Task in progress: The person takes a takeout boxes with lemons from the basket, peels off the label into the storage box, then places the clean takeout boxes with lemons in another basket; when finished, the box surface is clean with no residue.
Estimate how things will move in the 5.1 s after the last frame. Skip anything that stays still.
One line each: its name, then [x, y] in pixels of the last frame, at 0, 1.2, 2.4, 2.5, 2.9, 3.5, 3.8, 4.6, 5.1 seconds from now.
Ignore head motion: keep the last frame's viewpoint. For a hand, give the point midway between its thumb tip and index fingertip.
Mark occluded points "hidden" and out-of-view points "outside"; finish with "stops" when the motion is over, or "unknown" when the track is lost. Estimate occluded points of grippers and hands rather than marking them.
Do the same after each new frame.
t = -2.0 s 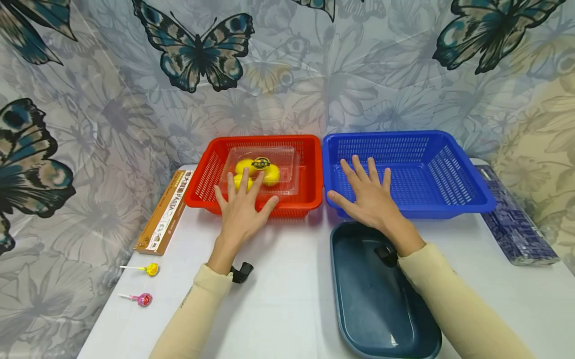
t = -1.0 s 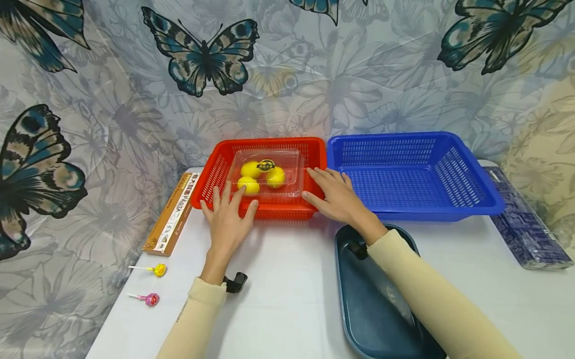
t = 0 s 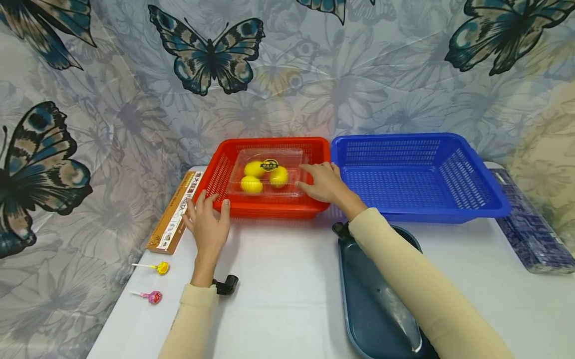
clear plastic takeout box with lemons: [267, 173] [267, 173] [266, 173] [266, 172] [264, 170] [264, 174] [264, 173] [277, 165] [280, 157]
round black and gold label sticker: [270, 165] [270, 165] [269, 165] [269, 164] [265, 164] [264, 168] [263, 169] [274, 160] [277, 153]
right hand: [306, 175] [304, 161] [300, 163] [300, 164] [297, 165] [295, 162] [295, 162] [310, 152] [317, 145]

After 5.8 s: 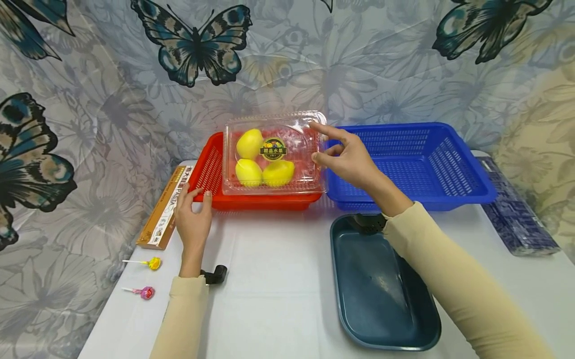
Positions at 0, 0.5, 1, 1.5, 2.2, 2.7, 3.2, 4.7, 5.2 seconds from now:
clear plastic takeout box with lemons: [274, 154] [284, 168] [288, 189] [284, 216] [280, 246] [276, 249] stops
round black and gold label sticker: [273, 150] [283, 163] [289, 185] [284, 213] [277, 243] [274, 242] stops
left hand: [212, 192] [212, 192] [211, 191] [212, 191] [212, 192] [212, 191] [211, 191] [261, 250] [262, 251]
right hand: [319, 139] [332, 155] [341, 179] [336, 206] [323, 234] [319, 239] [314, 241] [281, 235] [279, 240]

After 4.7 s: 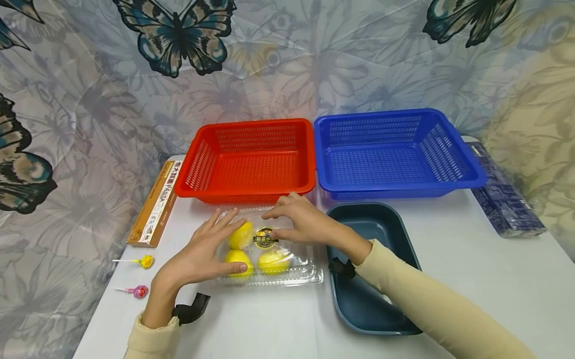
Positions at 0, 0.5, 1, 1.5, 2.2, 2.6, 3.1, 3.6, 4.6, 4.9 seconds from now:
round black and gold label sticker: [265, 238] [265, 238] [264, 238] [264, 241] [263, 243] [269, 235] [309, 220] [342, 217] [347, 234] [347, 233]
right hand: [274, 229] [271, 234] [271, 237] [272, 239] [267, 240] [275, 231] [318, 217] [352, 213] [354, 230] [354, 231]

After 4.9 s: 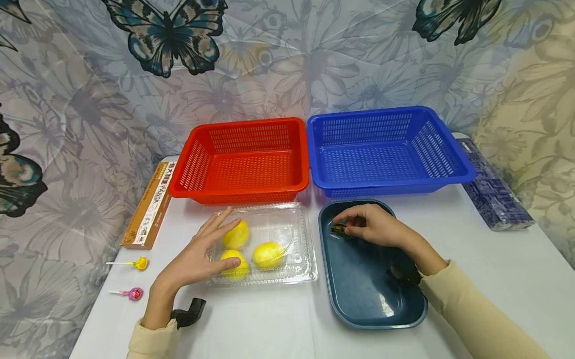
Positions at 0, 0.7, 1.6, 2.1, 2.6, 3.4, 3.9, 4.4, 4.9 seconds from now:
right hand: [348, 228] [354, 225] [386, 192] [424, 168] [446, 161] [458, 157] stops

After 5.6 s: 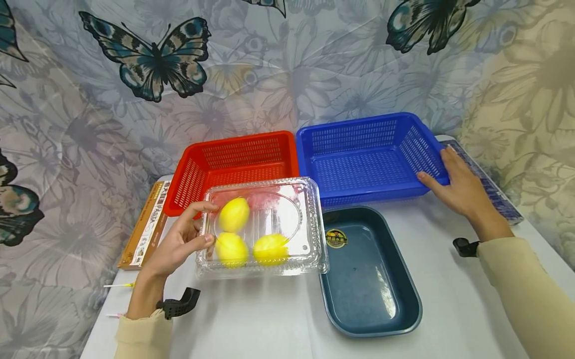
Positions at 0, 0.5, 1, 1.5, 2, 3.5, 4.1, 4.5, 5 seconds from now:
clear plastic takeout box with lemons: [261, 226] [290, 191] [309, 168] [328, 155] [349, 145] [367, 149] [368, 151] [368, 150] [367, 157]
left hand: [222, 225] [252, 186] [272, 163] [294, 149] [320, 140] [350, 137] [349, 143] [347, 139] [346, 138]

